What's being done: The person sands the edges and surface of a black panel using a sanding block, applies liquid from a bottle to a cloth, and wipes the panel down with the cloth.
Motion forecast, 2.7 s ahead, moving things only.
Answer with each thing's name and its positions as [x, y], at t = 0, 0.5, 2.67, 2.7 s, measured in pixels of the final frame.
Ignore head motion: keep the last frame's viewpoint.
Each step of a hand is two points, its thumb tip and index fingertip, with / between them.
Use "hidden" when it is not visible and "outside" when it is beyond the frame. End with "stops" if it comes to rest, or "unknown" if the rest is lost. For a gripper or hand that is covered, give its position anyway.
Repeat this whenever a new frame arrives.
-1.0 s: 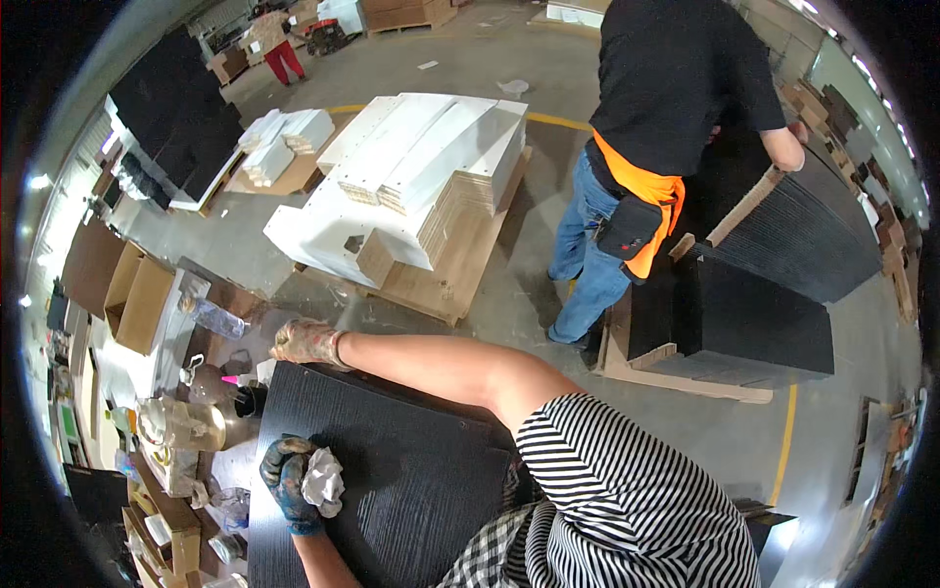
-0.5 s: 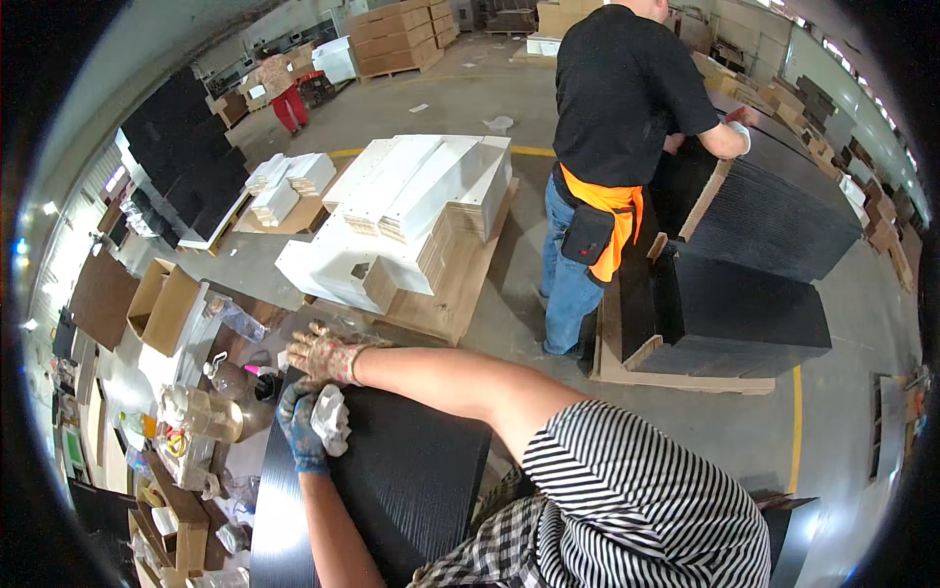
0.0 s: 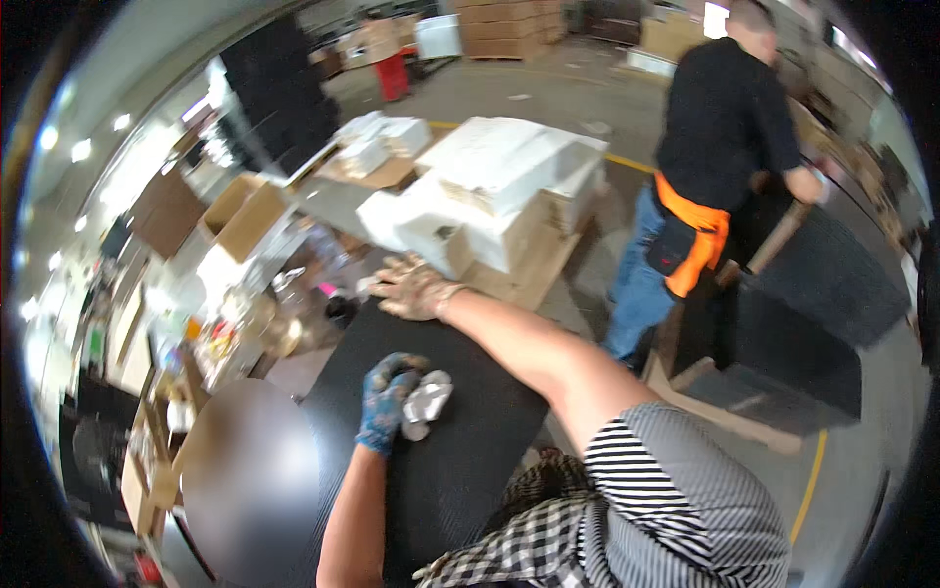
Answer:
crumpled white cloth: [426, 404] [450, 405] [383, 524] [374, 537]
sanding block: [369, 285] [374, 287] [388, 267] [382, 274]
left hand: [409, 379]/[421, 364] [439, 380]/[448, 369] [363, 506]/[365, 490] [352, 520]/[351, 504]
right hand: [382, 311]/[371, 289] [390, 315]/[376, 295] [391, 280]/[380, 265] [391, 285]/[380, 270]

